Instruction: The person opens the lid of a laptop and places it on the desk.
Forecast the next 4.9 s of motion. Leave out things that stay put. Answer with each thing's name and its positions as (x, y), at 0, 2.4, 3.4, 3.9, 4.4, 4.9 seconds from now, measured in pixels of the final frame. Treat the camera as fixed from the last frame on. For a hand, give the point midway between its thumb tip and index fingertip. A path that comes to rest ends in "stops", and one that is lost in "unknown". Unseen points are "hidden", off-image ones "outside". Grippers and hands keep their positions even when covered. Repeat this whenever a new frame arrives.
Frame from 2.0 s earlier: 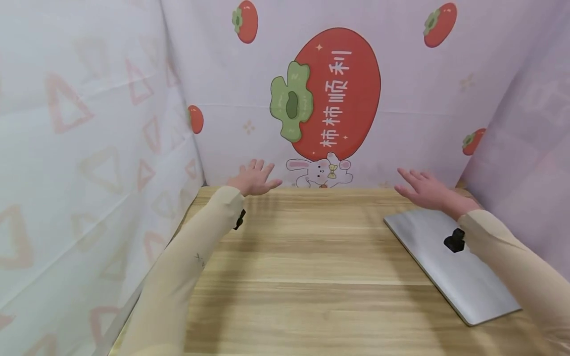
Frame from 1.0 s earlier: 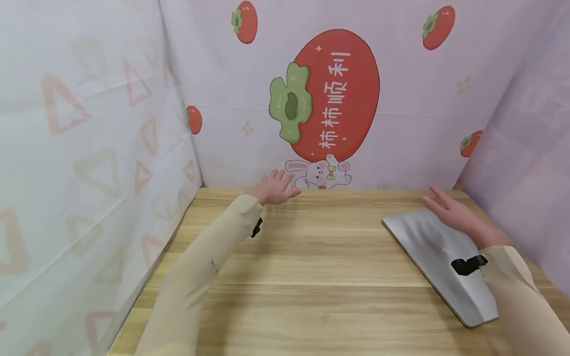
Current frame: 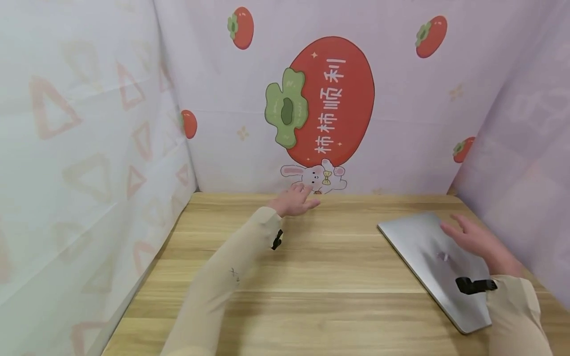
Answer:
silver laptop: (443, 262) (443, 262) (446, 265) (439, 263) (430, 262) (421, 260)
left hand: (317, 195) (374, 220) (395, 226) (389, 226) (378, 233) (369, 236)

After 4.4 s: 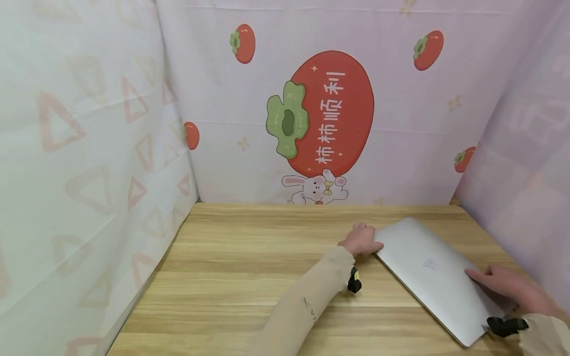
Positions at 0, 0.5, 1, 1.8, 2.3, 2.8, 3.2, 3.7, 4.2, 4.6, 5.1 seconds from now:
silver laptop: (434, 272) (424, 270) (416, 269) (408, 267) (402, 266) (392, 263) (387, 261) (380, 259) (372, 259) (368, 257) (362, 257)
left hand: (380, 243) (371, 245) (365, 240) (358, 239) (351, 238) (342, 237) (338, 237) (331, 236) (325, 239) (320, 239) (314, 242)
right hand: (481, 279) (470, 274) (461, 270) (451, 266) (442, 263) (431, 258) (425, 256) (415, 252) (409, 251) (404, 247) (397, 245)

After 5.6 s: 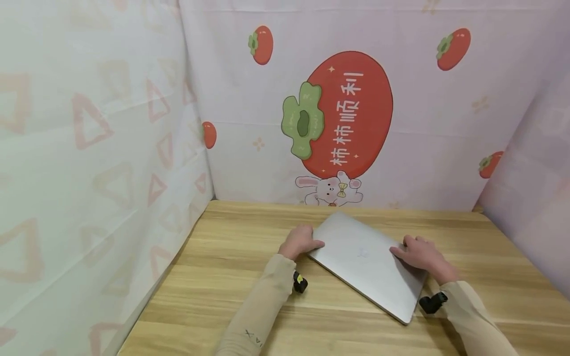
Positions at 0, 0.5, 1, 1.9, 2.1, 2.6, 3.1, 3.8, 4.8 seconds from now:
silver laptop: (366, 260) (359, 260) (353, 260) (345, 260) (344, 259) (340, 260) (335, 259) (327, 258) (325, 260)
left hand: (318, 245) (312, 247) (307, 250) (299, 252) (298, 253) (294, 256) (288, 257) (281, 258) (277, 266)
right hand: (401, 250) (393, 247) (385, 247) (374, 244) (373, 244) (368, 242) (360, 240) (348, 236) (344, 236)

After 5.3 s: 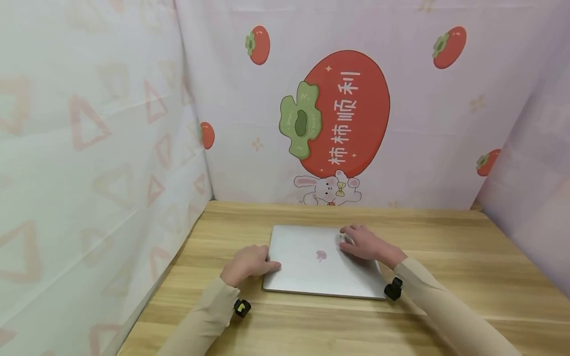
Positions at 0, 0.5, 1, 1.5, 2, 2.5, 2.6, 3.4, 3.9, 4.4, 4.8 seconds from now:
right hand: (340, 240) (335, 251) (321, 270) (315, 288) stops

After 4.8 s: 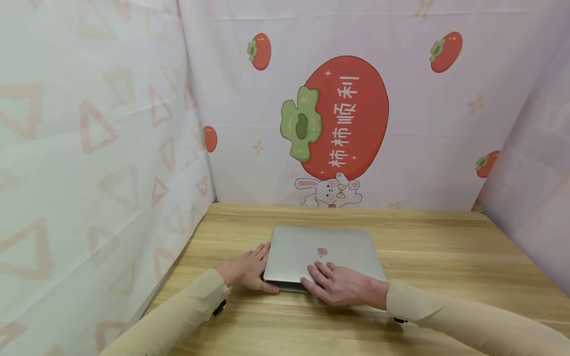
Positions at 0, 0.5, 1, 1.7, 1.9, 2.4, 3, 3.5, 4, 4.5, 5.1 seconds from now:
silver laptop: (324, 259) (324, 259) (326, 258) (325, 258) (325, 258) (324, 257) (324, 254) (325, 252) (324, 249) (324, 246) (324, 243)
right hand: (311, 287) (309, 284) (315, 268) (317, 261) (319, 255) (320, 243) (320, 229) (322, 222) (326, 215) (327, 205) (332, 195)

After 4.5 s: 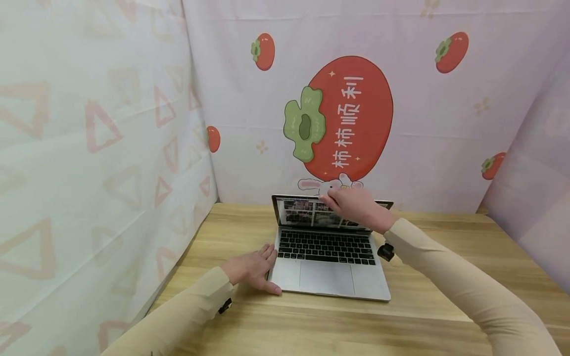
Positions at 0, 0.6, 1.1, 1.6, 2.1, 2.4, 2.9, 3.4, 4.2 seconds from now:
right hand: (331, 207) (336, 196) (341, 192) (346, 187) (345, 183) (345, 180) (353, 178) (359, 177) (361, 175)

